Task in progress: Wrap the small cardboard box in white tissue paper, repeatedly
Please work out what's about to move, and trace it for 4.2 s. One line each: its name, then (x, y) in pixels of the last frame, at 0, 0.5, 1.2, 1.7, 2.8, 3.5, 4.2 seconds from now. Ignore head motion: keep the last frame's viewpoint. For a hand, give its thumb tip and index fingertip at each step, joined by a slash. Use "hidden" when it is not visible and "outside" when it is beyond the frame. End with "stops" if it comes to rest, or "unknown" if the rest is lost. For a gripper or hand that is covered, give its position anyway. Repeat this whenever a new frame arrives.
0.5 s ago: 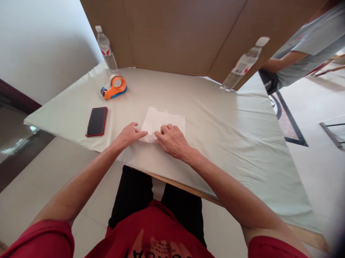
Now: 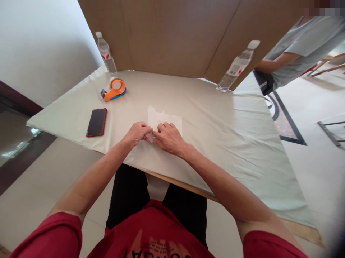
white tissue paper: (163, 124) (169, 124) (173, 133) (168, 134) (161, 135) (162, 138) (160, 139)
left hand: (152, 130)/(148, 129) (155, 131)/(157, 129) (159, 134)/(163, 133) (162, 137)/(164, 137) (162, 138)/(165, 137) (162, 138)/(163, 135) (162, 136)/(163, 130)
right hand: (155, 138)/(156, 136) (158, 139)/(158, 133) (173, 135)/(180, 127) (171, 135)/(179, 129) (165, 137)/(166, 126) (167, 140)/(167, 138) (164, 149)/(160, 142)

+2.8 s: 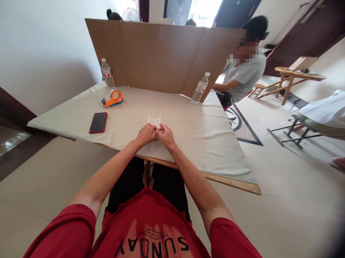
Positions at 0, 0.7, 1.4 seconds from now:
right hand: (157, 131)/(158, 123) (159, 132)/(158, 132) (156, 139)/(153, 134)

